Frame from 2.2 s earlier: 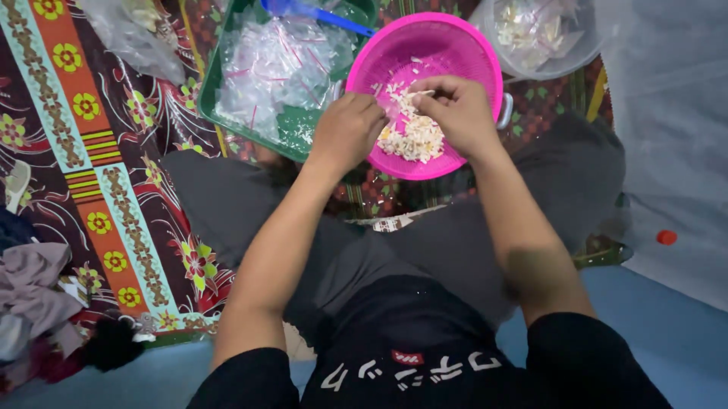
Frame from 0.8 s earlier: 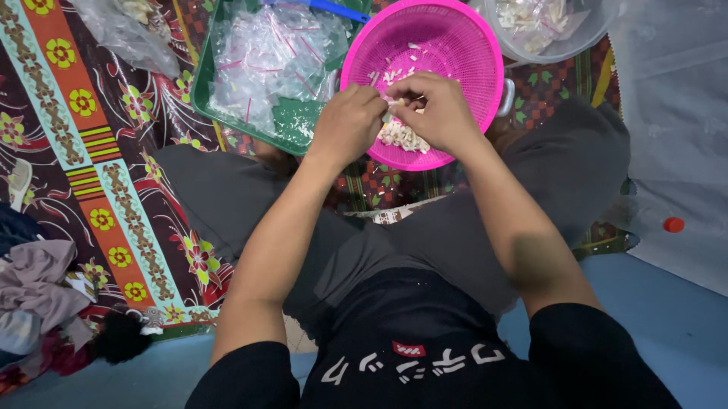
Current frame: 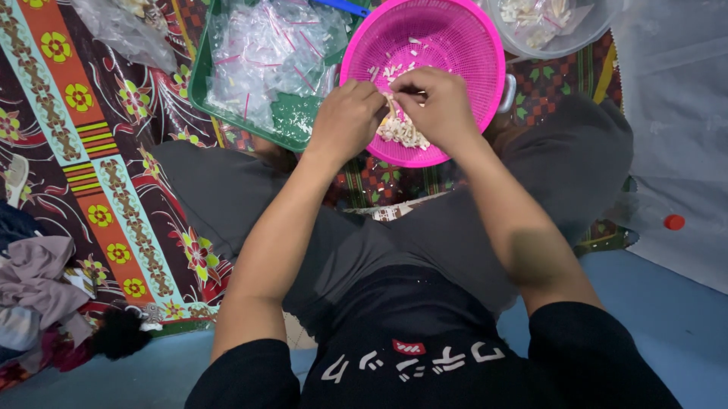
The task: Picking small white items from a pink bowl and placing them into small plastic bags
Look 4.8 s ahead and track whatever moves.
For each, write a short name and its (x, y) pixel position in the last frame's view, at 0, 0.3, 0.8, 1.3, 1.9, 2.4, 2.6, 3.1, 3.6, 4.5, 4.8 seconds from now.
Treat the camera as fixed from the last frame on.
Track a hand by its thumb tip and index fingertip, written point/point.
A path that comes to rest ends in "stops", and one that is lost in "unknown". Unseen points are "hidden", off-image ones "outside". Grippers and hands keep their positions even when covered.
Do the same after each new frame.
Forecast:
small clear zip bag: (390, 105) (392, 104) (391, 100) (392, 90) (386, 86) (384, 81) (386, 82) (385, 82) (384, 82) (386, 85) (402, 71)
left hand: (380, 108)/(381, 98) (380, 106)/(379, 98) (381, 105)/(377, 98) (384, 101)/(382, 100) (383, 92)/(377, 89) (379, 89)/(377, 74) (379, 87)/(376, 83) (379, 83)/(377, 80) (383, 86)/(377, 69) (383, 93)/(381, 87) (375, 96)/(365, 53)
right hand: (400, 97)/(395, 87) (402, 97)/(398, 86) (408, 101)/(398, 89) (400, 91)/(403, 78) (398, 100)/(392, 83) (401, 84)/(399, 73) (399, 85)/(399, 69) (397, 81)/(398, 73) (395, 88)/(397, 79) (396, 97)/(396, 93) (418, 72)/(420, 64)

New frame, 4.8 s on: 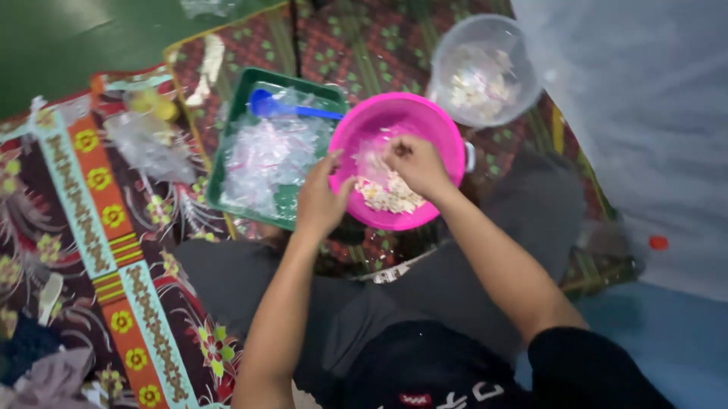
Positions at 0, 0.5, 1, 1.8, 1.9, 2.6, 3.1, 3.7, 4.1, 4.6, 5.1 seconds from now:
small clear zip bag: hidden hidden hidden (310, 145) (323, 156) (367, 165) (353, 175) (344, 165) (332, 173) (345, 179) (341, 189)
left hand: (354, 181)/(341, 152) (339, 182)/(332, 159) (298, 181)/(298, 156) (305, 143)/(304, 134) (320, 151)/(317, 142) (364, 186)/(354, 157) (349, 175)/(347, 174) (342, 181)/(340, 179) (326, 170)/(319, 166) (332, 187)/(342, 174) (329, 181)/(326, 175)
right hand: (387, 159)/(388, 153) (436, 119)/(439, 117) (431, 121)/(429, 115) (404, 138)/(407, 131) (387, 150)/(394, 129) (378, 152)/(379, 145) (357, 169)/(359, 161) (350, 168)/(349, 162) (348, 176)/(343, 169) (357, 175)/(350, 173) (357, 180)/(355, 161)

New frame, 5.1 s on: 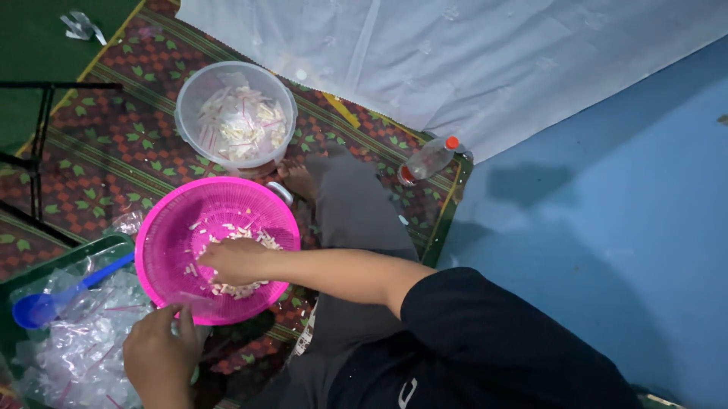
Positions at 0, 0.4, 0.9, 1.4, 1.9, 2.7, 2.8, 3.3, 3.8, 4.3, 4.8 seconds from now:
small clear zip bag: (201, 308) (208, 304) (207, 297) (204, 292) (192, 289) (202, 277) (203, 276) (205, 277) (209, 276) (198, 280) (190, 283)
left hand: (183, 312)/(175, 310) (186, 305)/(179, 303) (193, 301)/(185, 299) (198, 293)/(190, 296) (198, 294)/(185, 296) (206, 283)/(199, 280) (206, 282)/(198, 279) (208, 283)/(201, 281) (207, 283)/(202, 281) (199, 284)/(191, 284) (190, 290)/(173, 283)
right hand: (217, 283)/(204, 267) (235, 272)/(243, 271) (256, 271)/(256, 273) (264, 260)/(261, 257) (220, 221)/(212, 217) (205, 275)/(184, 273) (207, 271)/(183, 271) (210, 266)/(190, 272) (208, 270)/(208, 265) (215, 278)/(197, 270) (205, 274)/(197, 270)

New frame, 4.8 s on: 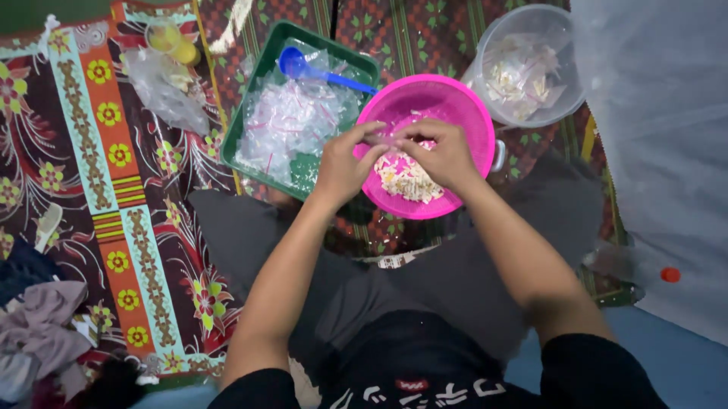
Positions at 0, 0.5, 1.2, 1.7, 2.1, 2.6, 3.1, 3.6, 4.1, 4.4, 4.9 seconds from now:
small clear zip bag: (388, 143) (392, 147) (430, 114) hidden hidden hidden hidden hidden hidden hidden hidden
small clear zip bag: hidden hidden hidden hidden hidden hidden (300, 113) (396, 149) (396, 138) (399, 142) (400, 153)
left hand: (386, 149)/(385, 133) (389, 153)/(388, 147) (377, 154)/(374, 134) (353, 149)/(356, 130) (313, 163)/(315, 141) (315, 144)/(315, 139) (307, 124)/(307, 128) (391, 136)/(384, 135) (388, 136)/(386, 132) (383, 157)/(399, 142) (393, 157)/(400, 156)
right hand: (399, 147)/(398, 139) (397, 152)/(397, 146) (446, 110)/(447, 107) (577, 78)/(582, 74) unknown

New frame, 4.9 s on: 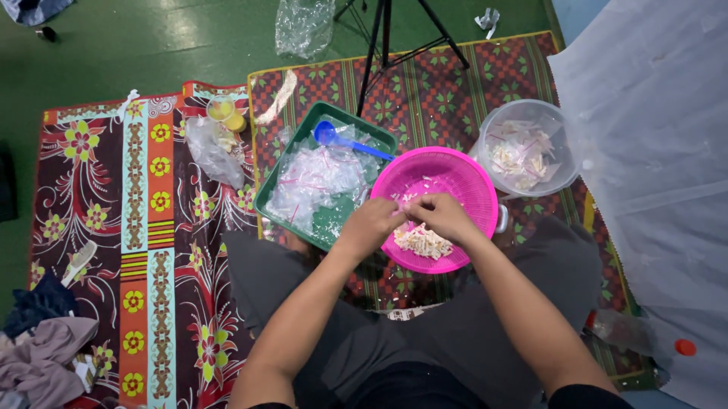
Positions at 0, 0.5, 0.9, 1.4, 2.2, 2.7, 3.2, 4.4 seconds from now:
small clear zip bag: (405, 212) (409, 217) (396, 205) (404, 212) (389, 200) (381, 195) (377, 196) (381, 200)
left hand: (398, 215)/(404, 215) (400, 225)/(405, 221) (393, 198)/(392, 196) (397, 219)/(398, 219) (381, 200)/(379, 199) (375, 196)/(371, 195) (369, 194)/(367, 196) (377, 198)/(371, 199)
right hand: (412, 209)/(411, 213) (418, 213)/(418, 211) (407, 221)/(407, 203) (409, 213)/(410, 202) (449, 192)/(437, 179) (426, 211)/(436, 174) (407, 227)/(402, 222) (432, 206)/(414, 180)

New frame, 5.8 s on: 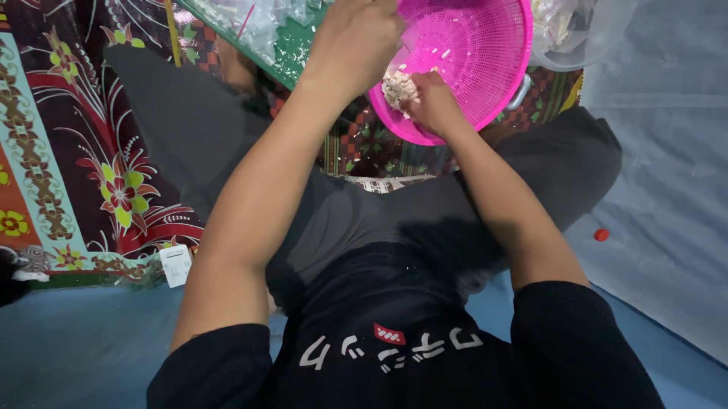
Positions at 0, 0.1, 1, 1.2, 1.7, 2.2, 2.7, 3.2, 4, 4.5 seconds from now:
small clear zip bag: (400, 51) (401, 51) (398, 53) (400, 55) (418, 59) (425, 60) (427, 60) (424, 52) (431, 44) (434, 50)
pinch of small white pieces: hidden hidden hidden (418, 82) (451, 43) (448, 43) (439, 45) hidden hidden hidden
left hand: (395, 35)/(393, 33) (395, 38)/(391, 33) (391, 35)/(382, 33) (393, 40)/(388, 33) (413, 56)/(403, 52) (415, 59)/(410, 55) (416, 58)/(409, 54) (417, 54)/(414, 45) (432, 46)/(448, 22) (432, 54)/(431, 48)
right hand: (404, 103)/(412, 95) (405, 97)/(408, 87) (410, 108)/(403, 96) (420, 94)/(412, 80) (452, 57)/(453, 37) (459, 53)/(449, 29) (456, 50)/(457, 28) (433, 53)/(438, 39) (437, 54)/(439, 40) (439, 55)/(443, 51)

